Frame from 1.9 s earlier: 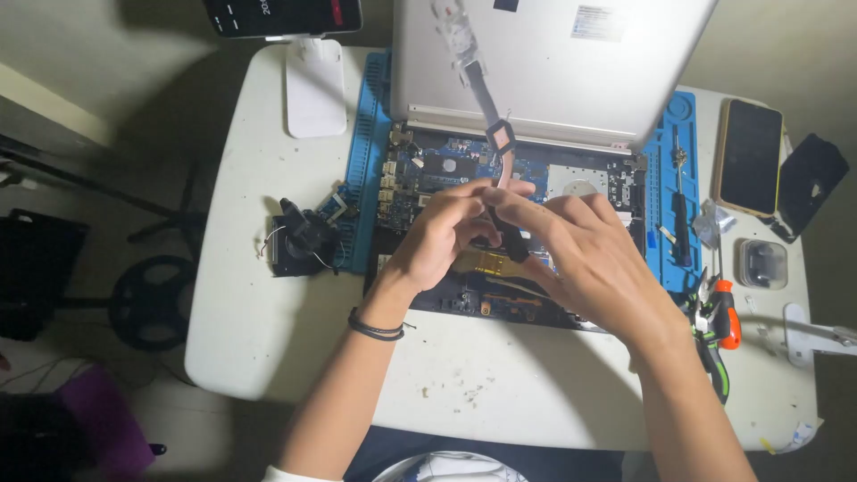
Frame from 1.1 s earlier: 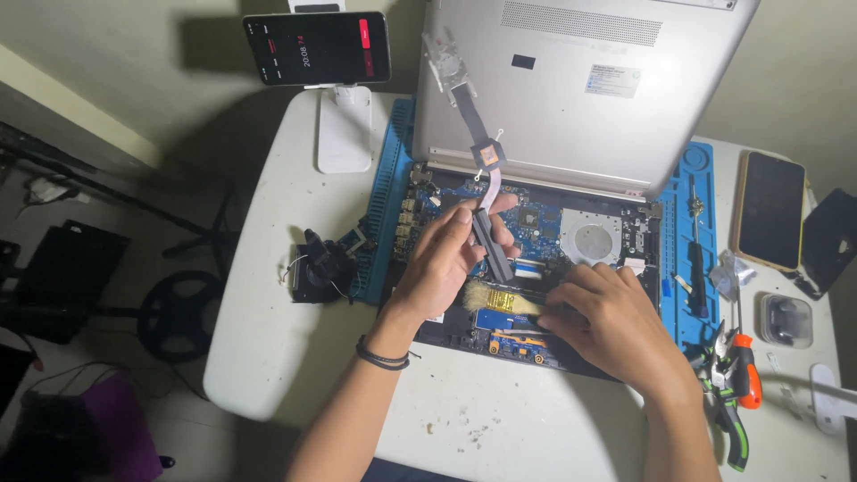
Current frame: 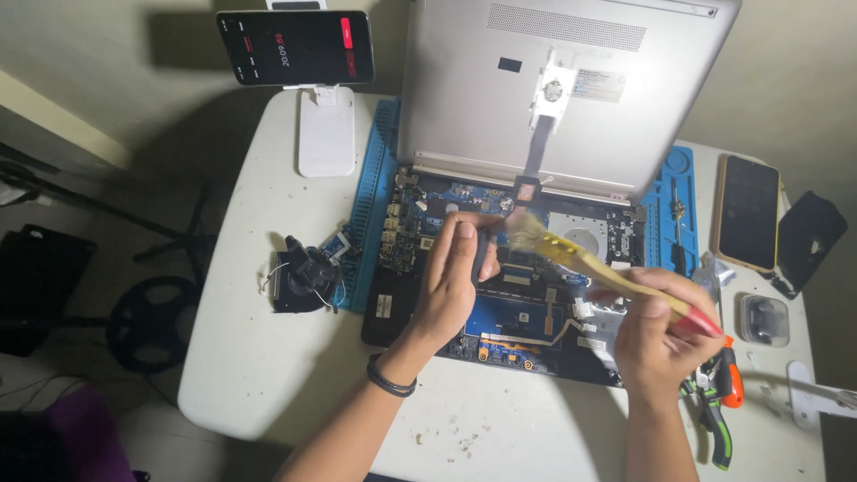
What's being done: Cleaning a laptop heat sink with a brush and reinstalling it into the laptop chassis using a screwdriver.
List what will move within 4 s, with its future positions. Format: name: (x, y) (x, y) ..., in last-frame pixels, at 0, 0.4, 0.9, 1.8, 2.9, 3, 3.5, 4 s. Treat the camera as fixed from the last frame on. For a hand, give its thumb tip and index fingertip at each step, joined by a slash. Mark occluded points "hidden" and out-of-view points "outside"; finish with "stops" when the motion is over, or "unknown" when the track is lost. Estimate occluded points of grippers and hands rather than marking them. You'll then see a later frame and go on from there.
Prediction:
black and copper laptop heat sink: (526, 190) (525, 192) (514, 180) (505, 172) (494, 180) stops
wooden paintbrush with red tip: (609, 276) (571, 289) (569, 290) (574, 320) (608, 315) (582, 313) (573, 325) (612, 315)
left hand: (471, 233)/(503, 227) (469, 230)/(498, 231) (457, 223)/(485, 233) (452, 217)/(483, 207) (484, 238)/(485, 185) (485, 241)/(485, 185) (483, 241)/(477, 177) (473, 234)/(477, 179)
right hand: (655, 302)/(643, 280) (606, 300)/(593, 289) (605, 303)/(594, 292) (607, 315)/(591, 315) (657, 345)/(643, 324) (624, 344)/(604, 325) (604, 337)/(594, 324) (664, 338)/(658, 325)

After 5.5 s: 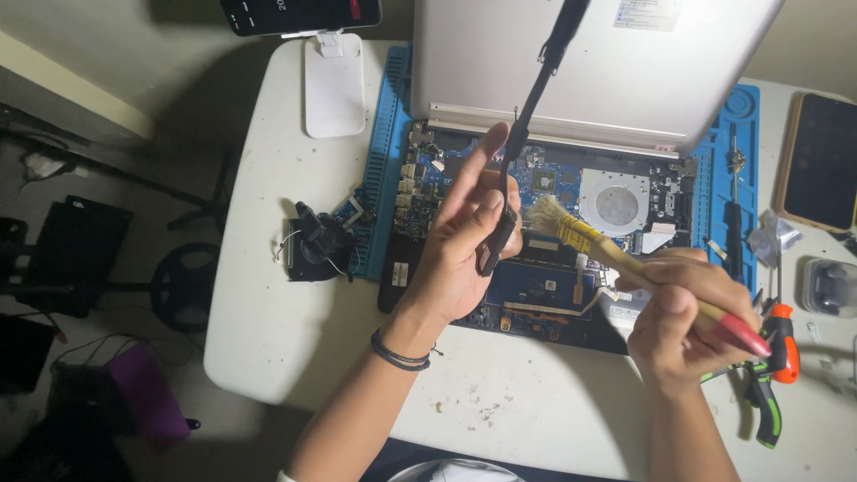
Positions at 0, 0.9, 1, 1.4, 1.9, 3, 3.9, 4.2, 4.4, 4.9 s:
black and copper laptop heat sink: (517, 137) (494, 128) (501, 130) (513, 137) (525, 142) (511, 142) (520, 144) (502, 141) stops
wooden paintbrush with red tip: (640, 273) (592, 305) (604, 301) (647, 268) (613, 290) (642, 293) (653, 299) (628, 307) (637, 297) (599, 315)
left hand: (499, 195)/(501, 128) (486, 187)/(482, 119) (489, 192)/(487, 122) (497, 200)/(499, 129) (505, 212)/(515, 137) (499, 203)/(511, 141) (506, 204)/(509, 139) (498, 207)/(500, 135) (492, 198)/(495, 135) (496, 200)/(506, 134)
right hand: (681, 292)/(662, 280) (624, 317)/(605, 305) (638, 329)/(621, 304) (687, 275)/(665, 269) (661, 305)/(638, 289) (684, 298)/(682, 298) (709, 321)/(688, 301) (675, 325)/(651, 314) (674, 303)/(669, 300) (629, 318)/(619, 302)

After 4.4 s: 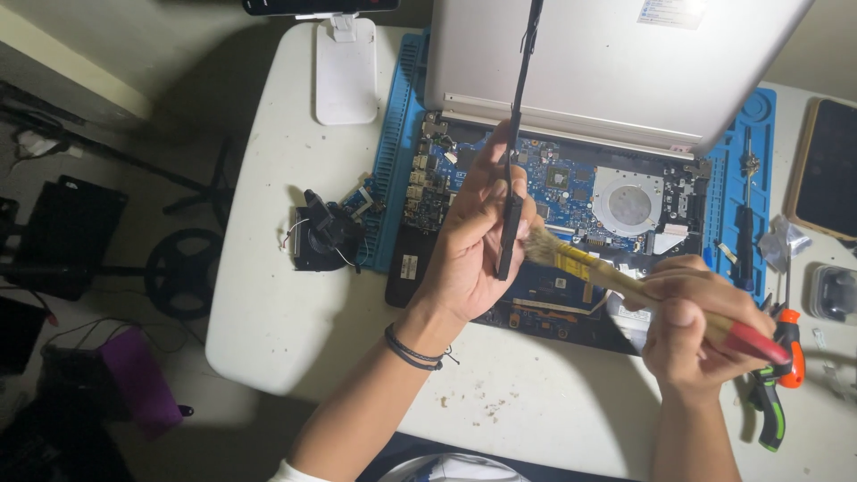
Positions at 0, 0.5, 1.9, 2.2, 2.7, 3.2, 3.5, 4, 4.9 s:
black and copper laptop heat sink: (514, 130) (521, 130) (536, 140) (467, 123) (470, 128) (460, 124) (467, 120) (431, 130) (446, 135)
wooden paintbrush with red tip: (647, 295) (608, 312) (620, 317) (668, 289) (659, 287) (607, 284) (615, 285) (624, 295) (655, 288)
left hand: (506, 189)/(510, 126) (511, 191)/(522, 125) (505, 188)/(541, 150) (484, 175)/(514, 150) (506, 198)/(530, 196) (506, 202)/(519, 179) (515, 204)/(530, 216) (478, 188)/(484, 176) (482, 181)/(494, 175)
right hand: (685, 301)/(678, 299) (638, 316)/(628, 300) (651, 316)/(643, 312) (729, 310)/(709, 288) (714, 321)/(686, 296) (632, 309)/(612, 283) (637, 316)/(616, 282) (649, 301)/(641, 301) (692, 290)/(686, 288)

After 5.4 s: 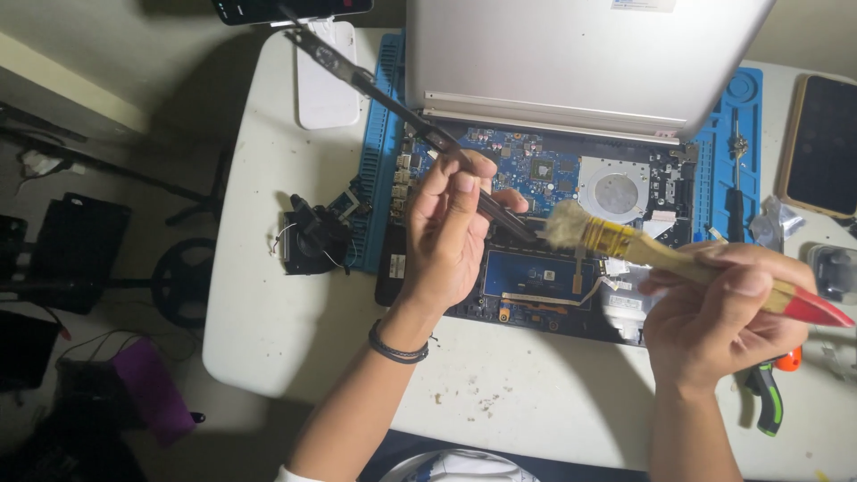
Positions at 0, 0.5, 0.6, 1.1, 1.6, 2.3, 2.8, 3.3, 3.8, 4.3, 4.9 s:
black and copper laptop heat sink: (435, 137) (476, 132) (496, 124) (681, 165) (672, 134) (566, 127) (532, 116) (500, 101) (519, 106) (524, 109) (535, 108)
wooden paintbrush with red tip: (688, 266) (630, 269) (645, 267) (685, 279) (671, 275) (646, 273) (635, 293) (643, 296) (641, 268) (615, 281) (630, 238)
left hand: (467, 182)/(486, 177) (493, 187)/(517, 158) (513, 195)/(528, 142) (534, 218)/(543, 178) (537, 213)/(547, 179) (526, 212)/(552, 175) (509, 199)/(534, 166) (490, 189)/(516, 152) (505, 197)/(522, 164) (497, 190)/(514, 163) (507, 197)/(523, 160)
right hand: (752, 272)/(718, 265) (668, 274)/(653, 261) (686, 271)/(671, 258) (759, 339)/(745, 296) (715, 304)/(691, 286) (692, 319)/(670, 282) (672, 303)/(666, 297) (672, 302)/(683, 302) (681, 317)/(663, 272) (651, 288)/(639, 281) (688, 291)/(680, 251)

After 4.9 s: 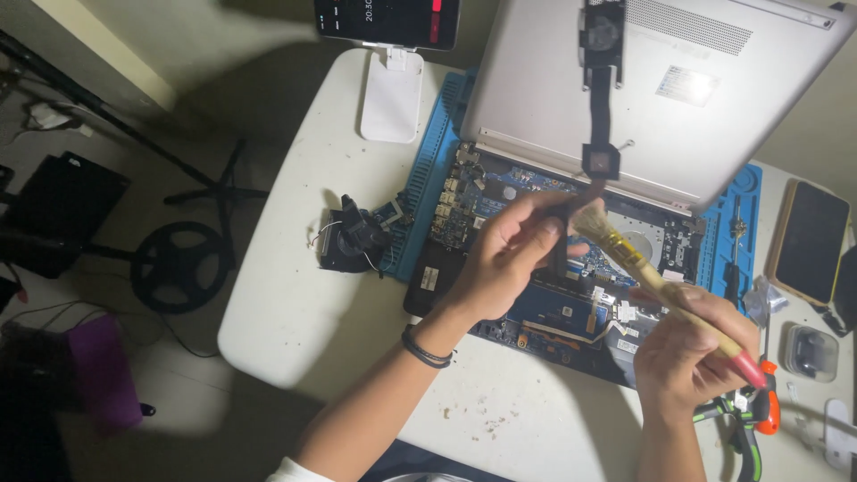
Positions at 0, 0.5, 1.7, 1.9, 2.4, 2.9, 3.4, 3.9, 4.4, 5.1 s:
black and copper laptop heat sink: (600, 161) (574, 141) (558, 140) (541, 147) (532, 185) (540, 220) (519, 223) (493, 208) (494, 206) (487, 204)
wooden paintbrush with red tip: (659, 285) (644, 304) (709, 304) (647, 303) (700, 276) (695, 276) (693, 284) (696, 321) (731, 320) (731, 329)
left hand: (561, 231)/(579, 202) (545, 213)/(562, 187) (558, 220)/(559, 196) (560, 224)/(548, 208) (585, 253)/(562, 247) (608, 292)/(609, 281) (589, 280)/(596, 265) (581, 259)/(589, 248) (579, 259)/(584, 250) (571, 254)/(575, 247)
right hand: (708, 338)/(701, 303) (680, 316)/(660, 305) (759, 334)/(757, 320) (659, 333)/(639, 303) (665, 279)/(667, 266) (663, 294)/(658, 268) (676, 311)/(672, 271) (755, 366)/(712, 325) (803, 348)/(757, 324) (799, 337)/(753, 332)

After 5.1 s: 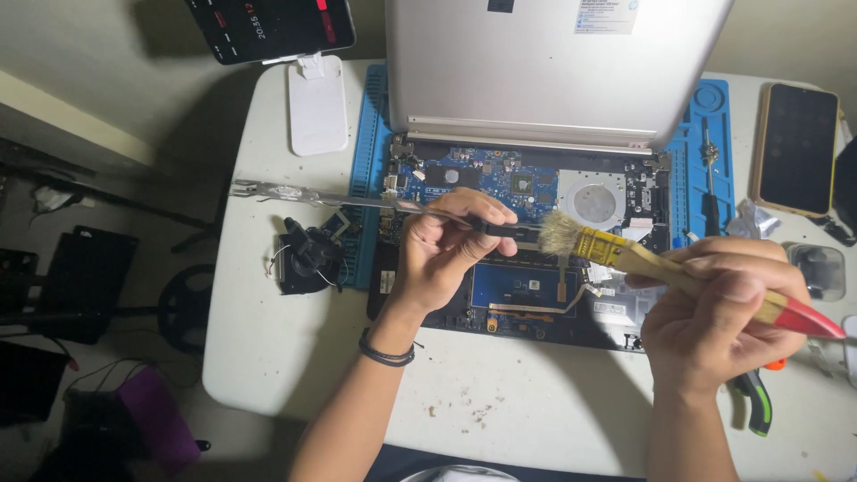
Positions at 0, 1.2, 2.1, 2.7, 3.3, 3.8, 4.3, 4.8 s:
black and copper laptop heat sink: (395, 204) (395, 193) (396, 177) (499, 181) (451, 135) (463, 135) (446, 134) (460, 134)
wooden paintbrush with red tip: (682, 278) (686, 270) (695, 257) (675, 264) (623, 291) (580, 277) (620, 271) (615, 261)
left hand: (495, 235)/(497, 227) (464, 222)/(464, 207) (492, 223)/(493, 208) (518, 241)/(517, 224) (482, 215)/(506, 196) (490, 213)/(510, 189) (478, 209)/(503, 186) (480, 216)/(504, 196)
right hand: (749, 276)/(708, 277) (777, 287)/(731, 265) (783, 263)/(735, 250) (752, 282)/(718, 266) (670, 309)/(652, 295) (604, 333)/(597, 295) (660, 289)/(641, 277) (640, 260)/(627, 261)

